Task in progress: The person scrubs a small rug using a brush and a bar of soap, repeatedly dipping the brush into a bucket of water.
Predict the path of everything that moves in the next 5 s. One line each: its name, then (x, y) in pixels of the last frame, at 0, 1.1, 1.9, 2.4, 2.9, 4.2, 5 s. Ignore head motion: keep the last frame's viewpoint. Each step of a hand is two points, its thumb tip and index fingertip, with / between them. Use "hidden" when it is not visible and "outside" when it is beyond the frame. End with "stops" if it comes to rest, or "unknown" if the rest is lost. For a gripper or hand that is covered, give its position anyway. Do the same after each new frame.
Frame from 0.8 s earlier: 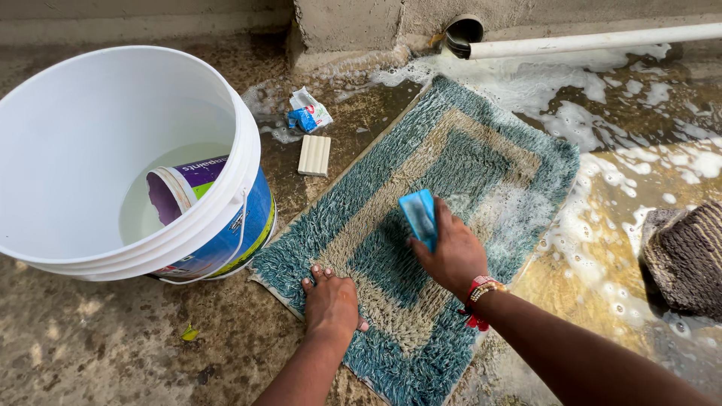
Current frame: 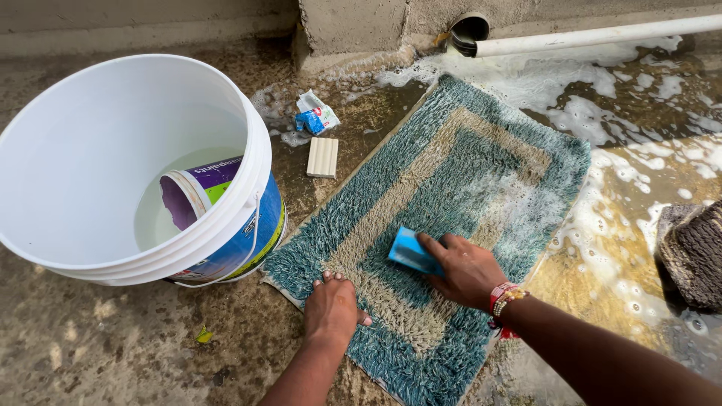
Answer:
blue scrub brush: (415, 253) (429, 236) (418, 213) (404, 223) (386, 222) (336, 268) (425, 195)
left hand: (366, 315)/(345, 313) (356, 312)/(340, 311) (353, 302)/(349, 305) (359, 306)/(348, 304) (361, 313)/(344, 310) (350, 300)/(347, 308) (343, 314)/(342, 322)
right hand: (428, 278)/(422, 236) (438, 262)/(444, 224) (412, 235)/(440, 199) (404, 250)/(409, 205) (391, 245)/(394, 203) (358, 293)/(342, 252) (416, 214)/(438, 185)

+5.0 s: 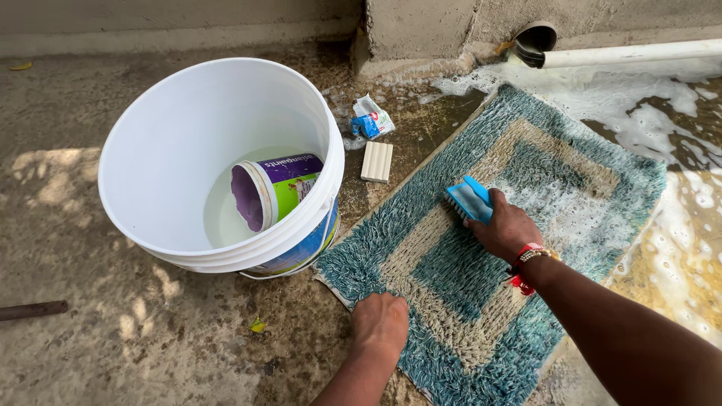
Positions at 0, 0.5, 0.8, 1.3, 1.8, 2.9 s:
blue scrub brush: (472, 201) (468, 188) (389, 228) (365, 231) (363, 233) (402, 237)
left hand: (382, 314)/(380, 322) (380, 313)/(376, 320) (388, 320)/(380, 321) (389, 323)/(382, 322) (399, 320)/(389, 329) (379, 308)/(375, 323)
right hand: (462, 220)/(486, 191) (467, 209)/(486, 183) (391, 255)/(407, 217) (374, 261)/(377, 216) (368, 259)/(378, 216) (414, 262)/(428, 236)

